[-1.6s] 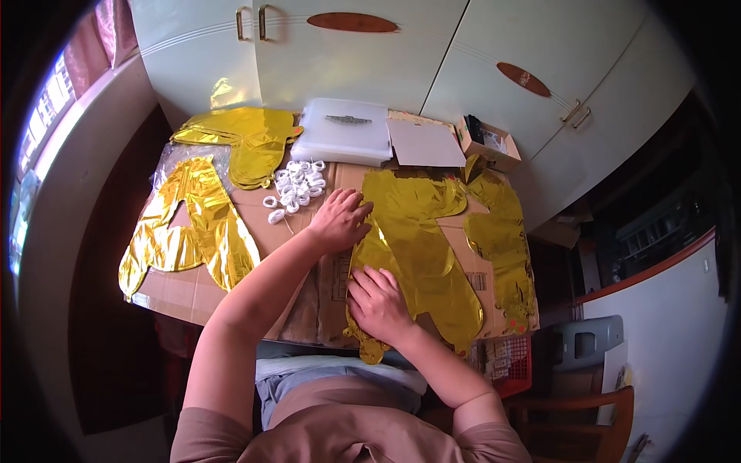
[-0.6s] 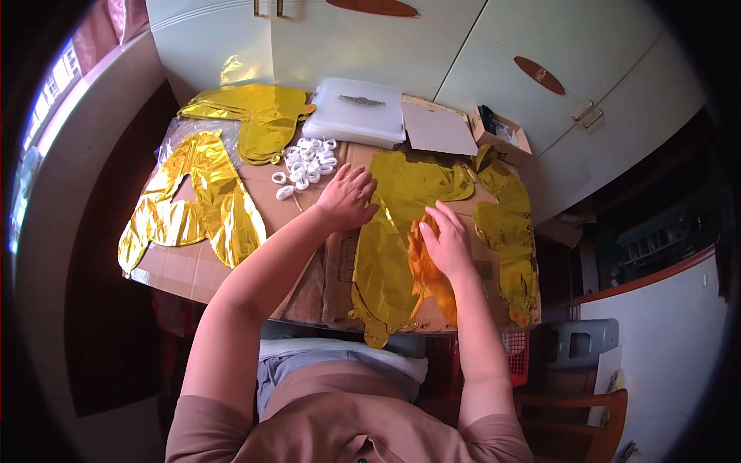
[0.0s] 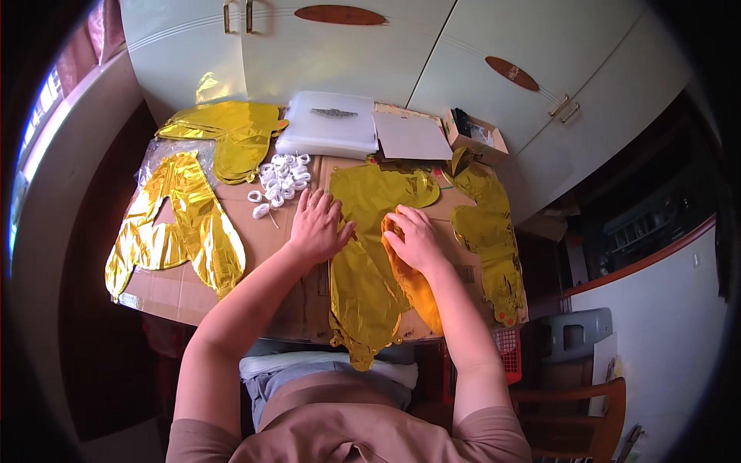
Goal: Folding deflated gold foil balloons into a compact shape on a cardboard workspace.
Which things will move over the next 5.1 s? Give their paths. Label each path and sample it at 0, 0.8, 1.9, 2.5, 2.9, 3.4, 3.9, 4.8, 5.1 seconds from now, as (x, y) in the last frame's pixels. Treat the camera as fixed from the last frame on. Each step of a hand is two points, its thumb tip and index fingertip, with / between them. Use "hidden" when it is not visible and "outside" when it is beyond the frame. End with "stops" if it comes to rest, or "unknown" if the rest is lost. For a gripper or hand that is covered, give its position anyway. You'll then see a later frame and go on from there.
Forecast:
right hand: (389, 233)/(392, 213) (421, 180)/(426, 179) (377, 194)/(378, 176) (390, 194)/(412, 174) (424, 193)/(435, 198) (412, 184)/(414, 183) (393, 194)/(389, 182) (395, 194)/(389, 176) (435, 216)/(441, 204)

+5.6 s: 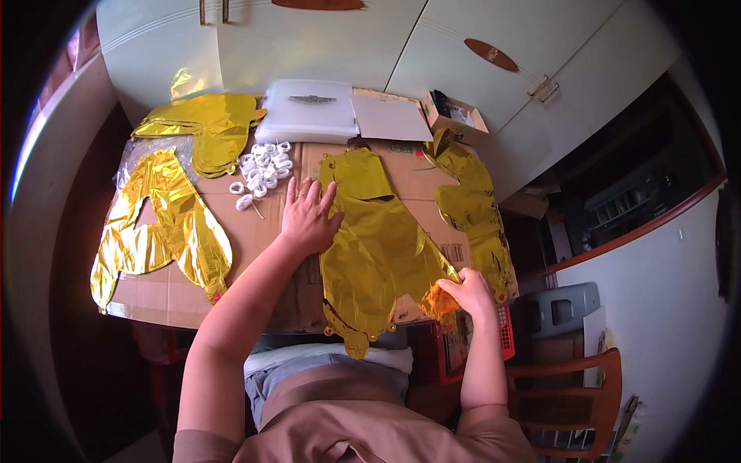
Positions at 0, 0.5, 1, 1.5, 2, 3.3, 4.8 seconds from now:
gold foil letter balloon: (368, 245) (358, 245) stops
left hand: (339, 214)/(331, 183) (338, 213)/(330, 183) (333, 210)/(329, 186) (333, 210)/(328, 186) (331, 211)/(327, 184) (376, 208)/(381, 195) (377, 212)/(381, 196)
right hand: (444, 283)/(461, 282) (374, 288)/(385, 285) (365, 270)/(370, 269) (370, 230)/(378, 202) (374, 226)/(375, 201) (397, 232)/(394, 215) (391, 251)/(389, 229)

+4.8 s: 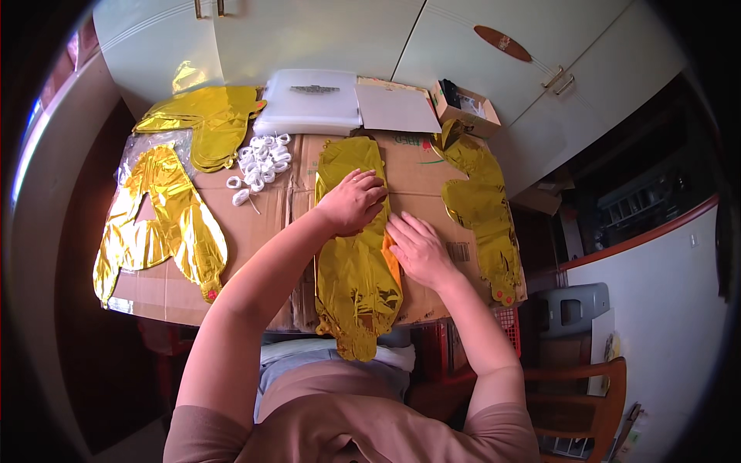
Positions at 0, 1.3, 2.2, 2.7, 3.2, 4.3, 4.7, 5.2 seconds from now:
left hand: (380, 207)/(385, 190) (382, 193)/(381, 182) (379, 162)/(379, 146) (386, 216)/(394, 186) (382, 214)/(386, 186) (376, 206)/(381, 189) (379, 202)/(382, 184) (380, 182)/(381, 175)
right hand: (393, 248)/(392, 225) (375, 251)/(383, 225) unknown

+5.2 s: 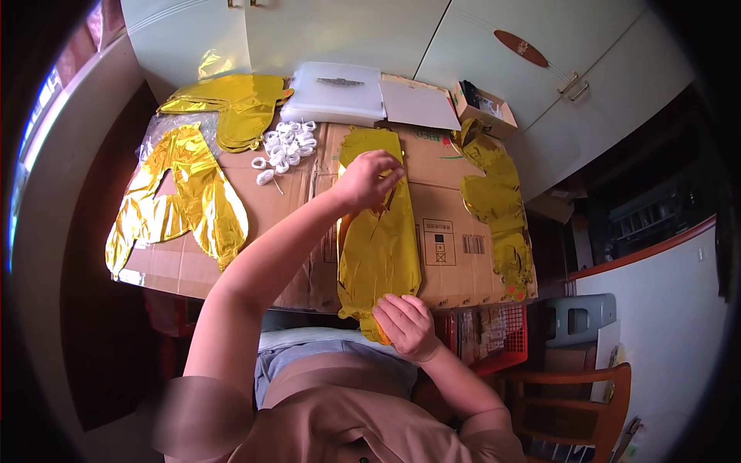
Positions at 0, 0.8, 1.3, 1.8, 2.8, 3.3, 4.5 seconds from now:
gold foil letter balloon: (377, 229) (378, 250) (372, 238) (378, 207) (376, 205) (380, 211) (409, 246)
left hand: (399, 170)/(400, 164) (385, 256)/(405, 242) (381, 257)/(405, 247) (332, 203)/(362, 194) (352, 235)/(360, 230) (353, 248)/(352, 211) (347, 275)/(361, 218)
right hand: (385, 323)/(379, 308) (396, 350)/(390, 335) (422, 300)/(402, 284) (378, 169)/(394, 173) (407, 259)/(405, 255) (406, 255)/(413, 261) (411, 310)/(412, 320)

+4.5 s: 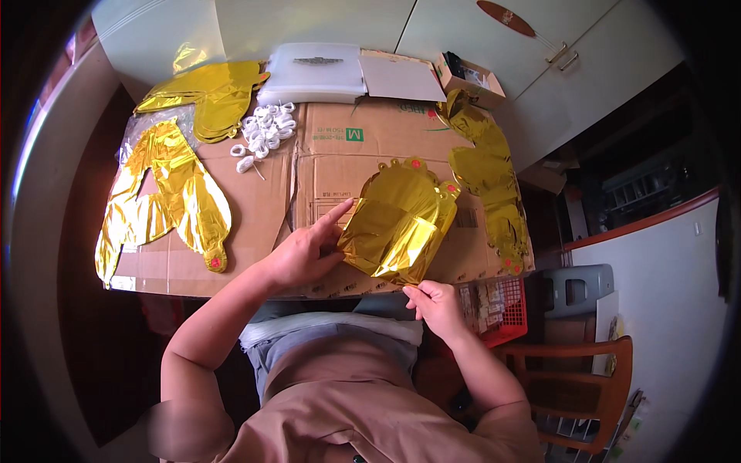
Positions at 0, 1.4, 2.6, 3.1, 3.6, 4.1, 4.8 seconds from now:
gold foil letter balloon: (399, 223) (376, 226) (377, 239) (380, 236) (359, 214) (367, 225) (370, 227)
left hand: (337, 258)/(348, 197) (317, 277)/(327, 261) (329, 278)/(332, 228) (327, 268)/(330, 227) (314, 262)/(303, 222) (321, 264)/(318, 221) (325, 262)/(326, 231)
right hand: (406, 290)/(407, 300) (398, 296)/(404, 298) (393, 300)/(393, 303) (401, 295)/(401, 292) (400, 264)/(403, 276) (401, 276)/(411, 283) (412, 272)/(423, 281)

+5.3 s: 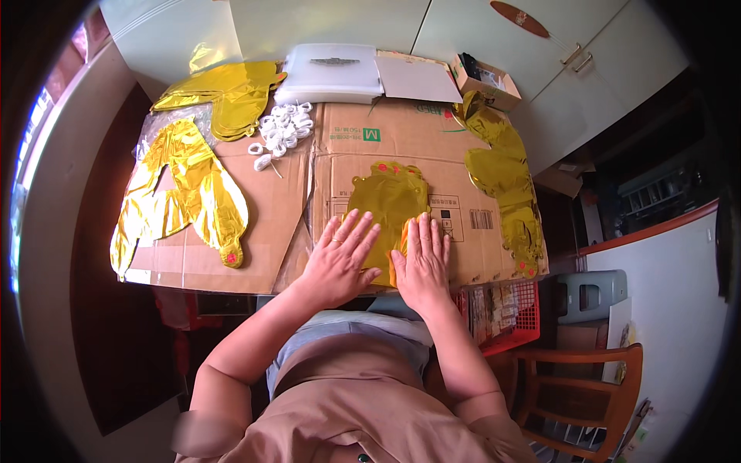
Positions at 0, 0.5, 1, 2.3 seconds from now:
right hand: (395, 252)/(415, 219) (394, 251)/(424, 217) (403, 251)/(431, 220) (422, 234)/(436, 208)

